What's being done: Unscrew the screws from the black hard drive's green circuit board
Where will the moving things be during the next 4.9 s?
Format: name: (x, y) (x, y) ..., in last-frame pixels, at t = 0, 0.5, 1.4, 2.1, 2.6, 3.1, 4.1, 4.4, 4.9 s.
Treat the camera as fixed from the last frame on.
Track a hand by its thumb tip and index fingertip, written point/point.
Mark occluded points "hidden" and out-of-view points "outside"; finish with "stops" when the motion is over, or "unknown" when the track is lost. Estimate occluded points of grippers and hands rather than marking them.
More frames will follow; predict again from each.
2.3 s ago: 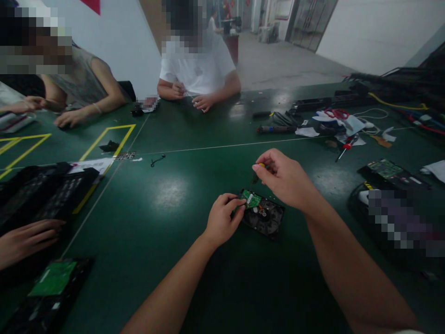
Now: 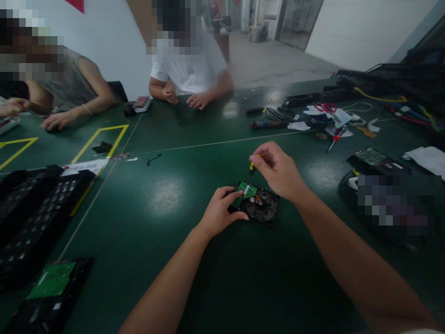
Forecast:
yellow and black screwdriver: (251, 170) (249, 172) (250, 167) (241, 166) (243, 165) (243, 166) (248, 162) stops
black hard drive with green circuit board: (256, 203) (255, 204) (254, 200) (249, 194) stops
left hand: (248, 216)/(244, 192) (248, 217)/(243, 191) (247, 211)/(242, 189) (244, 206)/(236, 185) stops
right hand: (251, 157)/(254, 156) (254, 163)/(242, 160) (250, 150)/(247, 156) (238, 149)/(232, 156) (242, 147)/(245, 150) (245, 149)/(238, 153) (247, 146)/(250, 149) (255, 142)/(246, 149) (249, 146)/(244, 152)

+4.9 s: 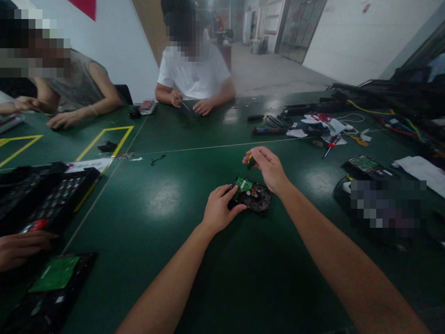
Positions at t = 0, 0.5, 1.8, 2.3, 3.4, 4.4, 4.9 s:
right hand: (253, 150)/(248, 155) (252, 151)/(246, 155) (244, 150)/(245, 154) (252, 145)/(246, 155) (239, 149)/(243, 152) (251, 146)/(243, 153) (250, 146)/(249, 153)

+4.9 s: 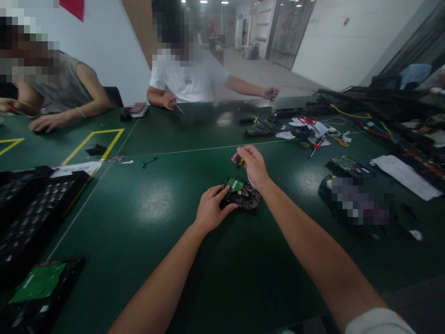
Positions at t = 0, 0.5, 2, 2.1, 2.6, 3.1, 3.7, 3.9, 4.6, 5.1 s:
right hand: (239, 146)/(239, 153) (236, 148)/(237, 153) (242, 144)/(234, 153) (247, 143)/(234, 153) (239, 146)/(236, 152) (235, 147)/(236, 151) (248, 145)/(241, 155) (245, 145)/(243, 154) (236, 146)/(237, 153) (245, 143)/(235, 156)

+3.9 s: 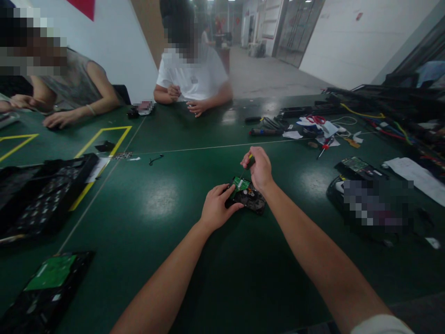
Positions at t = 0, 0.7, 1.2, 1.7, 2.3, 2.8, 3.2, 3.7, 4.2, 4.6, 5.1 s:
right hand: (252, 144)/(250, 153) (243, 145)/(244, 151) (253, 142)/(242, 155) (243, 148)/(244, 154) (253, 144)/(245, 153) (251, 143)/(248, 152) (261, 142)/(246, 157) (244, 148)/(247, 152) (250, 145)/(243, 155) (242, 147)/(243, 153) (253, 145)/(245, 158)

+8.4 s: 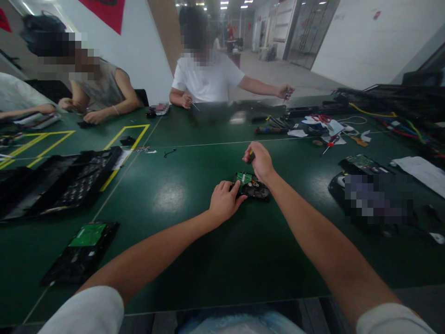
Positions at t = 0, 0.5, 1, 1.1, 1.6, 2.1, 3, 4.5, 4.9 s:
yellow and black screwdriver: (250, 159) (251, 160) (250, 159) (250, 160) (252, 165) (263, 177) (278, 179) (277, 179) (275, 181)
black hard drive with green circuit board: (251, 186) (253, 185) (253, 185) (252, 185) (253, 186) (264, 203) (271, 212) (268, 208) (268, 209)
left hand: (246, 195)/(241, 181) (247, 195)/(241, 182) (248, 195)/(242, 183) (249, 197)/(242, 182) (245, 196)/(243, 184) (249, 209)/(251, 197) (264, 225)/(257, 203) (261, 222)/(262, 201) (260, 221)/(261, 201)
right hand: (253, 139)/(249, 150) (253, 143)/(251, 149) (253, 142)/(253, 147) (252, 142)/(252, 148) (255, 151)/(256, 154) (269, 166)/(257, 161) (297, 165)/(276, 170) (290, 165)/(275, 172) (288, 167)/(275, 173)

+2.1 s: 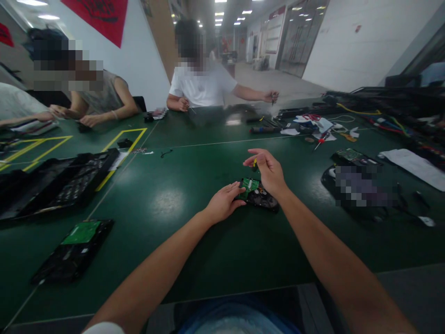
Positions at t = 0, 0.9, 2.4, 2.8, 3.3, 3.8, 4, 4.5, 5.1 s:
yellow and black screwdriver: (255, 166) (270, 167) (269, 168) (267, 170) (270, 168) (266, 164) (270, 162) (264, 163) (264, 160)
black hard drive with green circuit board: (259, 195) (266, 203) (263, 199) stops
left hand: (245, 202)/(246, 190) (259, 215)/(253, 196) (256, 213)/(256, 193) (255, 212)/(256, 193) stops
right hand: (260, 153)/(249, 152) (285, 152)/(267, 160) (280, 153)/(267, 162) (278, 154)/(266, 163) (270, 159)/(269, 162) (259, 165)/(262, 154) (261, 165)/(273, 151) (261, 168)/(263, 153) (262, 168)/(265, 150)

